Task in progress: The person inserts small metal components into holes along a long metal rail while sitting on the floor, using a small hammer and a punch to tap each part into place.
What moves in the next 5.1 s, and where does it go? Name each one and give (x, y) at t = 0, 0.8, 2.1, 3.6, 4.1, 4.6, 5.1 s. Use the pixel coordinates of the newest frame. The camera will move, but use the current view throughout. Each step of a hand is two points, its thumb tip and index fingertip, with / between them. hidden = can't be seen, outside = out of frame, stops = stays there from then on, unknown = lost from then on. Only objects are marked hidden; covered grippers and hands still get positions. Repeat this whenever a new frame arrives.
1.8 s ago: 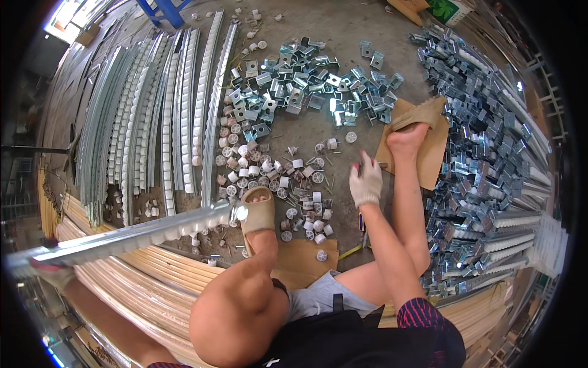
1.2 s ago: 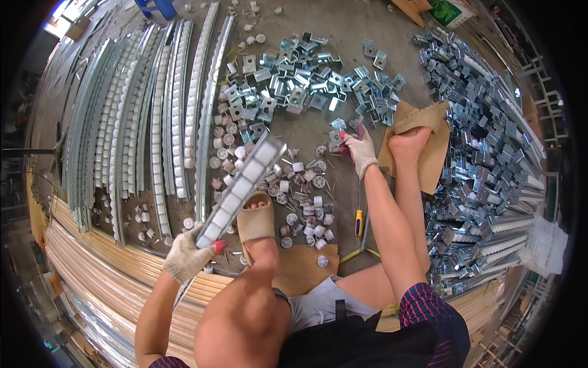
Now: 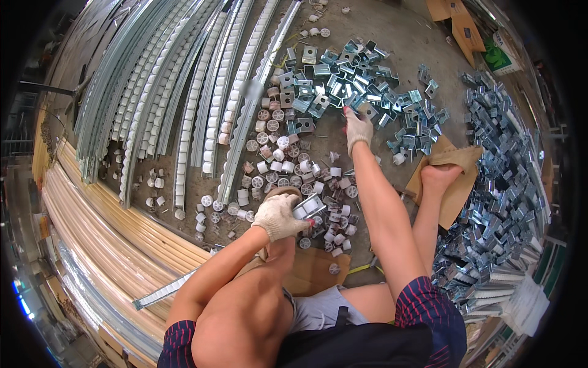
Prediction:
metal rail with white rollers: (230, 250) (246, 260) (254, 264) (259, 261) (229, 254) stops
small metal-handled hammer: (393, 198) (393, 198) (393, 198) (393, 198) (384, 215) (366, 191) (385, 211)
steel end bracket: (363, 109) (339, 208) (336, 214) (325, 211) (317, 199) (312, 195) (311, 194)
left hand: (310, 225)/(296, 203) (320, 230)/(303, 208) (317, 241)/(310, 218) (314, 238)/(311, 212) (309, 226)/(301, 196) (305, 226)/(295, 194) (305, 223)/(296, 194)
right hand: (345, 109)/(352, 112) (347, 194)/(348, 197) (345, 190)/(341, 194) (356, 193)/(349, 191) (396, 224)/(399, 223) (363, 189)/(356, 202) (371, 221)/(368, 223)

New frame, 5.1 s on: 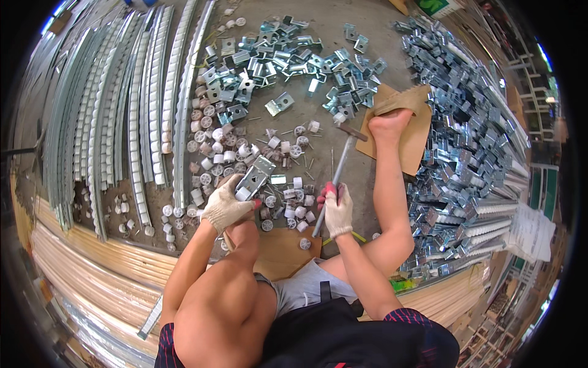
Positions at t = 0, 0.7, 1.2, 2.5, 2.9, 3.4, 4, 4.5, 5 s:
metal rail with white rollers: (198, 253) (195, 258) (196, 259) (185, 263) (193, 239) (240, 68) (518, 182) hidden hidden
metal rail with white rollers: (133, 133) (133, 133) (133, 133) (133, 133) (133, 133) (133, 133) (133, 133) (133, 133) (123, 128)
small metal-handled hammer: (338, 172) (313, 172) (312, 177) (334, 164) (335, 171) stops
steel end bracket: (257, 175) (259, 176) (264, 176) (234, 187) (268, 203) (320, 226) (459, 210) hidden hidden
left hand: (258, 204)/(244, 179) (260, 206)/(244, 181) (262, 208)/(250, 181) (204, 269)/(189, 248) (197, 252)/(181, 228) (280, 292)/(311, 268) (269, 275)/(277, 243) (257, 267)/(264, 237) (160, 186)/(142, 183)
right hand: (328, 186)/(325, 189) (322, 207)/(327, 199) (336, 199)/(330, 205) (335, 187)/(341, 177) (272, 200)/(252, 171) (310, 238)/(314, 219) (502, 183)/(490, 181) (502, 169)/(496, 169) (429, 169)/(424, 164)

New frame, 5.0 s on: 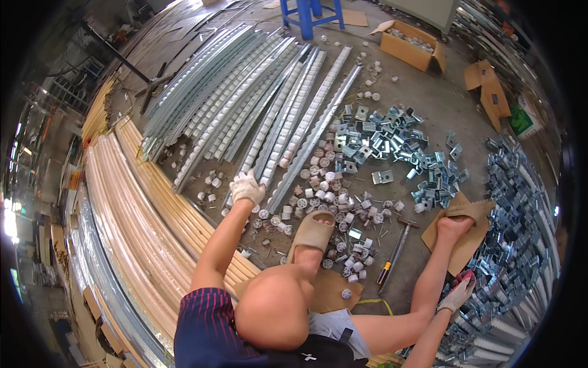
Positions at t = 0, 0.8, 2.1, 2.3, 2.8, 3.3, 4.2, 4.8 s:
metal rail with white rollers: (266, 124) (270, 130) (280, 254) (276, 254) (286, 254) (296, 254) (283, 247) (280, 247)
left hand: (265, 185)/(250, 173) (248, 193)/(237, 185) (209, 279)/(201, 264) (213, 280)/(204, 262) (341, 225)/(342, 206) (338, 225)/(340, 217) (334, 217)/(338, 214) (335, 212)/(335, 213)
right hand: (469, 276)/(467, 271) (439, 272)/(436, 269) (327, 227)/(323, 224) (325, 223)/(325, 223) (327, 229)/(328, 224) (325, 235)/(330, 228) (426, 205)/(441, 200) (416, 193)/(425, 189)

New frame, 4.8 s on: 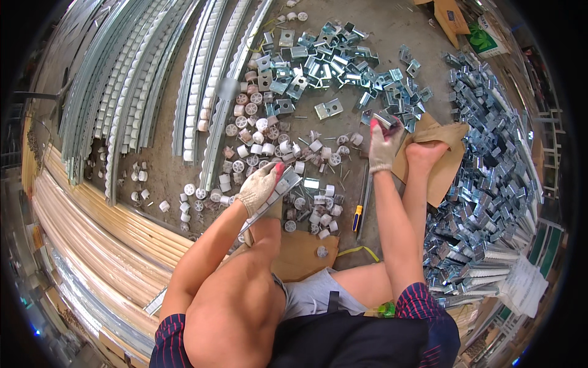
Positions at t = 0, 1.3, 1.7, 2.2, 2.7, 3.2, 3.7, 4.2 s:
metal rail with white rollers: (225, 239) (230, 252) (226, 258) (228, 259) (226, 261) (225, 258) (226, 256) (228, 246)
steel end bracket: (384, 121) (308, 190) (307, 188) (311, 189) (308, 188) (304, 193) (302, 195) (295, 174)
left hand: (277, 167)/(278, 166) (294, 216)/(283, 192) (296, 221)/(285, 197) (294, 225)/(287, 189) (290, 222)/(287, 186) (290, 220)/(285, 188) (297, 221)/(288, 197) (290, 207)/(278, 177)
right hand: (373, 122)/(383, 115) (316, 175)/(306, 165) (313, 161)/(312, 156) (321, 165)/(319, 164) (313, 162)/(313, 163) (306, 170)/(301, 167) (298, 164)/(292, 168) (362, 193)/(372, 190)

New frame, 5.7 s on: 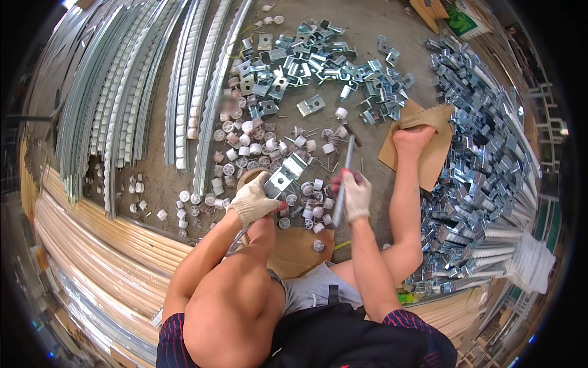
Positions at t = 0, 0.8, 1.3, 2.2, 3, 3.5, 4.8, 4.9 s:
metal rail with white rollers: (230, 247) (220, 255) (229, 252) (222, 260) (204, 263) (208, 248) hidden (59, 158)
small metal-handled hammer: (345, 175) (371, 154) (334, 176) (346, 176) (324, 193) (369, 201) (378, 187) (378, 186)
steel end bracket: (287, 174) (288, 169) (299, 165) (294, 169) (281, 175) (293, 157) (182, 298) (158, 332)
left hand: (282, 204)/(272, 183) (283, 202)/(270, 175) (298, 196)/(280, 172) (274, 207)/(264, 185) (273, 205)/(259, 186) (175, 281)/(175, 300) unknown
right hand: (344, 171)/(340, 176) (370, 178)/(362, 178) (362, 190)/(353, 194) (363, 185)/(355, 170) (351, 184)/(345, 172) (365, 168)/(370, 153) (364, 191)/(374, 185) (363, 185)/(373, 178)

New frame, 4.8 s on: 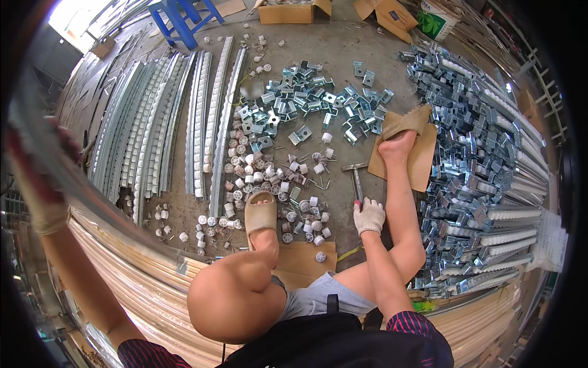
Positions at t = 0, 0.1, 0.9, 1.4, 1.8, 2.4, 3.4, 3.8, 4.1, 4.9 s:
metal rail with white rollers: (64, 179) (110, 160) (227, 253) (224, 254) (225, 256) (224, 257) (217, 273) (223, 267) (227, 265) (221, 260)
small metal-handled hammer: (358, 191) (355, 189) (326, 188) stops
steel end bracket: (181, 266) (157, 293) (157, 317) (155, 310) (153, 312) (153, 309) (154, 320) (150, 307) (153, 305) (157, 298)
steel end bracket: hidden hidden (352, 116) (313, 175) (338, 153) hidden hidden hidden hidden hidden
steel end bracket: (300, 135) (300, 135) (300, 135) (300, 135) (300, 135) (300, 135) (294, 180) (292, 201) (287, 208) (291, 216)
left hand: (22, 134)/(59, 129) (94, 135)/(123, 151) (234, 245)/(230, 248) (279, 205)/(264, 184) (282, 204)/(272, 190) (282, 210)/(272, 200) (287, 209)/(279, 196) (282, 227)/(273, 212) (279, 229)/(270, 217) (277, 233)/(269, 217)
right hand: (360, 205)/(369, 198) (356, 199)/(366, 192) (351, 134)/(348, 130) (314, 168)/(311, 170) (339, 151)/(334, 156) (313, 136)/(309, 121) (346, 168)/(340, 167) (294, 185)/(298, 191) (292, 190)/(291, 195) (300, 198)/(291, 198)

